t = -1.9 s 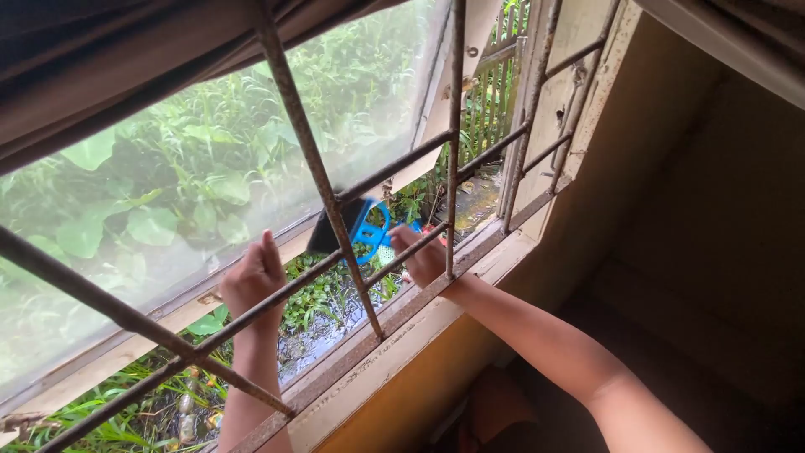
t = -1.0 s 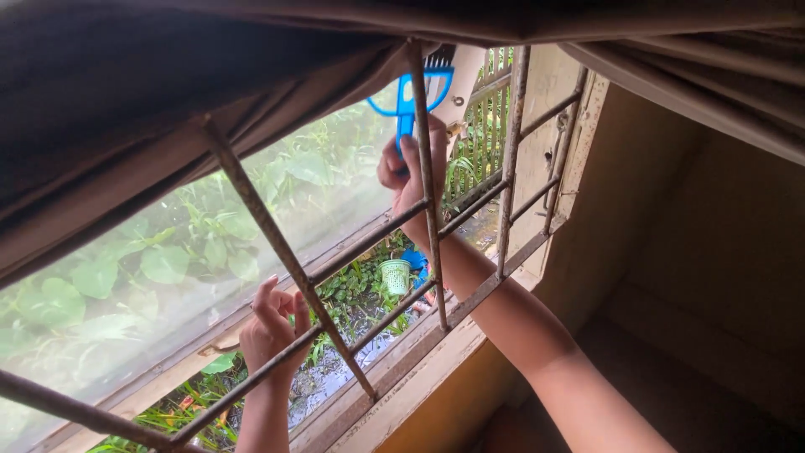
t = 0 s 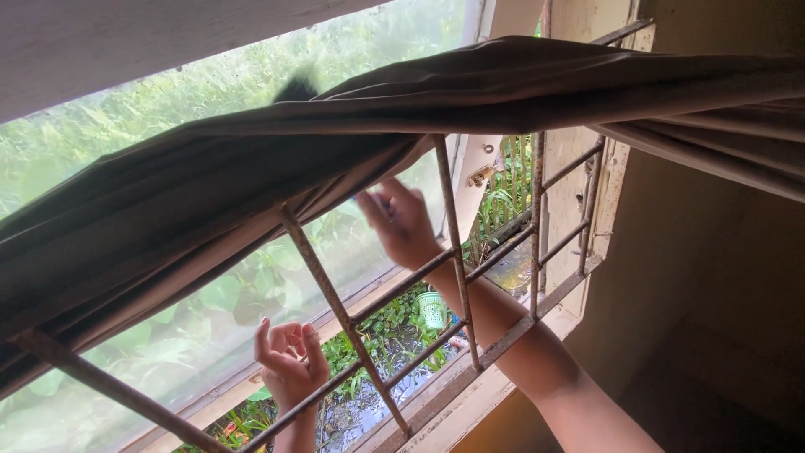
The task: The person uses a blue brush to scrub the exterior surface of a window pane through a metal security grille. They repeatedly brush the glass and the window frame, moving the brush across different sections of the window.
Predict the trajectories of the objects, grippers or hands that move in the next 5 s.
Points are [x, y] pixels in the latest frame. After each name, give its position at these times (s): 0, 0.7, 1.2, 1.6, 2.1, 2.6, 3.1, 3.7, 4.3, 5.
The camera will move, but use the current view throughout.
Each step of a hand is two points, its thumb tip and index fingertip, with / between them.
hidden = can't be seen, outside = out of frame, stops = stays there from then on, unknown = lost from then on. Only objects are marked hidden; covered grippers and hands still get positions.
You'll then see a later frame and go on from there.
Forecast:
blue hand brush with black bristles: [312, 111] [425, 257] [426, 249] [446, 222] [413, 285] [459, 248] [471, 227] [501, 220] [505, 184] [511, 202]
left hand: [303, 327]/[270, 319] [312, 324]/[281, 315] [319, 323]/[295, 312] [332, 325]/[313, 311] [333, 327]/[336, 323] [333, 329]/[336, 325] [335, 328]/[337, 323] [336, 329]/[339, 325] [333, 328]/[335, 323] [367, 331]/[363, 317]
right hand: [359, 201]/[373, 214] [438, 282]/[427, 291] [433, 267]/[432, 292] [454, 254]/[460, 281] [439, 288]/[442, 310] [474, 282]/[477, 277] [479, 256]/[496, 264] [513, 247]/[513, 244] [475, 209]/[475, 208] [506, 208]/[497, 193]

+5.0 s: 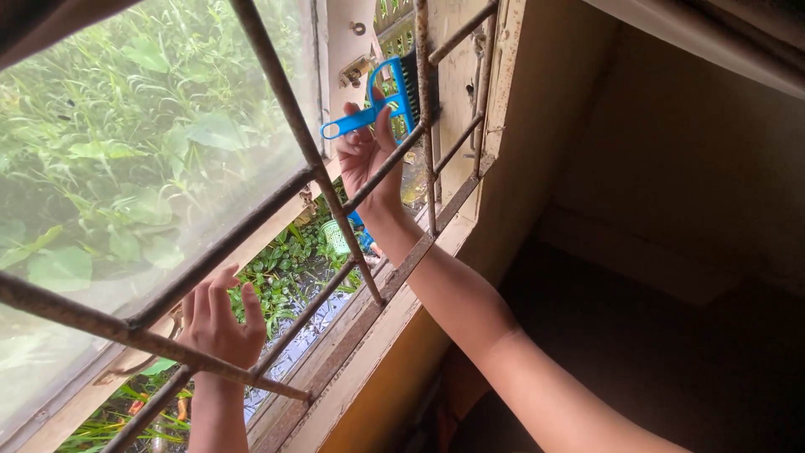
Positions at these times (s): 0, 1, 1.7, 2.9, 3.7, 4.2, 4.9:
blue hand brush with black bristles: [392, 101] [318, 191] [253, 293] [245, 257] [242, 254] [256, 249] [253, 255]
left hand: [246, 285]/[236, 271] [241, 291]/[230, 272] [229, 298]/[194, 278] [221, 283]/[223, 298] [187, 285]/[202, 294] [131, 306]/[152, 309] [150, 310]/[161, 290]
right hand: [387, 110]/[375, 91] [299, 202]/[292, 204] [284, 297]/[275, 292] [270, 266]/[266, 256] [266, 270]/[261, 260] [276, 267]/[266, 256] [281, 271]/[266, 264]

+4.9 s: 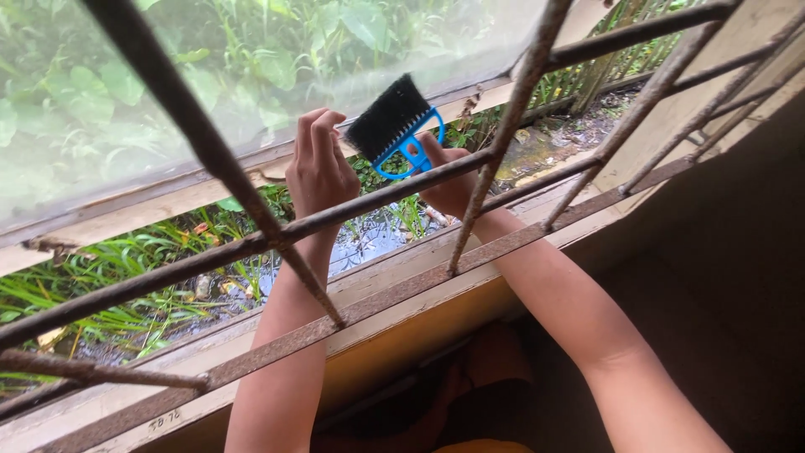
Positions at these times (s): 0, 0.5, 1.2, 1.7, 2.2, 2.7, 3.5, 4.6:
blue hand brush with black bristles: [404, 138] [399, 162] [404, 169] [396, 175] [395, 171] [396, 157] [425, 168] [547, 27]
left hand: [325, 135]/[342, 121] [436, 225]/[433, 136] [366, 182]/[424, 142] [373, 190]/[398, 134] [381, 187]/[387, 136] [376, 176]/[378, 137] [390, 191]/[401, 165] [399, 181]/[396, 177]
right hand: [417, 167]/[411, 153] [410, 186]/[405, 171] [404, 183]/[410, 176] [411, 189]/[403, 163] [411, 170]/[409, 143] [427, 162]/[473, 107] [457, 138]/[453, 126] [497, 71]/[489, 68]

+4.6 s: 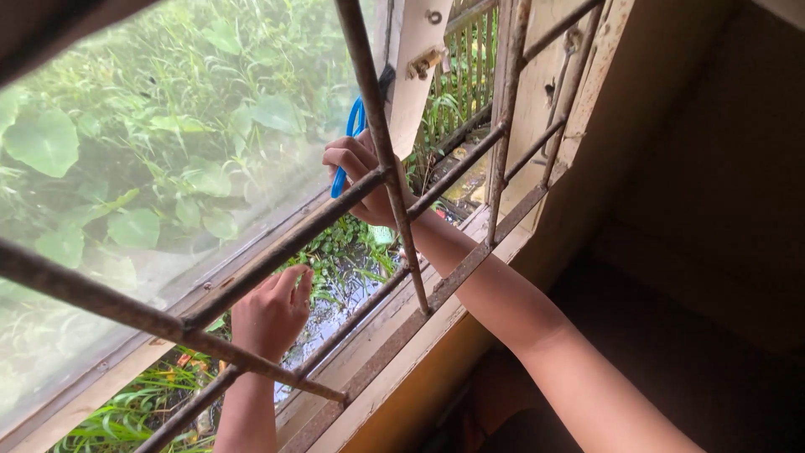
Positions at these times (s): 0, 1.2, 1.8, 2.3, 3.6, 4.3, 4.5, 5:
blue hand brush with black bristles: [361, 118] [307, 275] [319, 213] [363, 151] [365, 133] [359, 171] [379, 150] [383, 121]
left hand: [309, 278]/[306, 274] [324, 296]/[281, 231] [331, 278]/[285, 232] [317, 277]/[275, 233] [322, 282]/[278, 238] [318, 286]/[298, 265] [311, 290]/[296, 256] [321, 282]/[298, 265]
right hand: [336, 167]/[327, 168] [308, 301]/[288, 287] [322, 264]/[313, 252] [345, 183]/[332, 181] [335, 169]/[340, 157] [391, 140]/[383, 159] [369, 174]/[376, 174] [364, 158]/[357, 153]

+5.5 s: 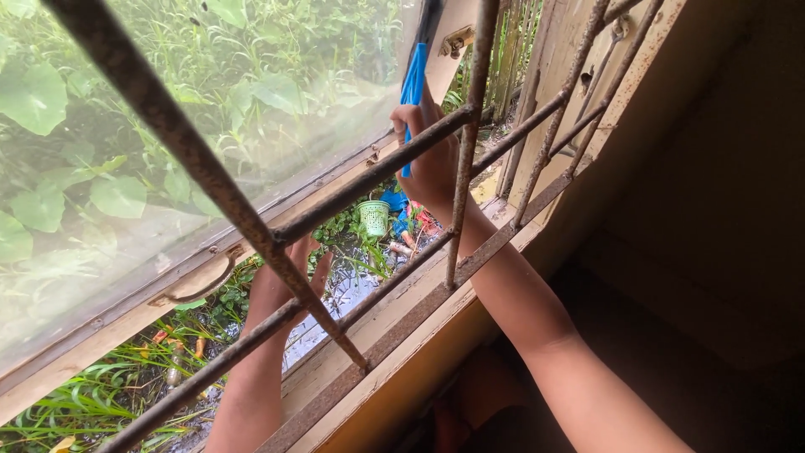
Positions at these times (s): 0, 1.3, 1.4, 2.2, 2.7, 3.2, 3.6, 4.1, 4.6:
blue hand brush with black bristles: [415, 72] [388, 137] [388, 139] [361, 184] [332, 233] [333, 251] [326, 253] [373, 165] [445, 89]
left hand: [329, 255]/[312, 224] [329, 257]/[315, 240] [330, 257]/[315, 241] [352, 255]/[304, 204] [358, 268]/[310, 196] [323, 238]/[320, 205] [314, 244]/[315, 238] [318, 244]/[301, 267] [319, 248]/[309, 266]
right hand: [401, 124]/[396, 129] [370, 141]/[376, 150] [374, 137]/[378, 151] [369, 183]/[358, 188] [337, 242]/[331, 251] [334, 256]/[330, 263] [330, 254]/[327, 260] [373, 201]/[364, 197] [416, 133]/[412, 129]

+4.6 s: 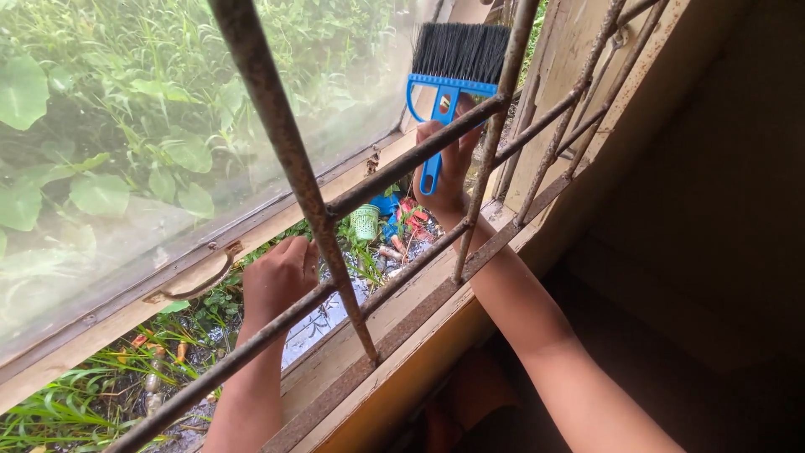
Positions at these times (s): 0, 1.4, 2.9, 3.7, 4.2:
blue hand brush with black bristles: [450, 91] [438, 80] [440, 83] [430, 88] [417, 93]
left hand: [318, 247]/[307, 264] [320, 246]/[311, 251] [323, 249]/[317, 240] [325, 251]/[321, 246] [326, 251]/[321, 246]
right hand: [420, 133]/[416, 129] [408, 123]/[437, 89] [431, 117]/[452, 88] [421, 121]/[439, 86] [395, 137]/[393, 118]

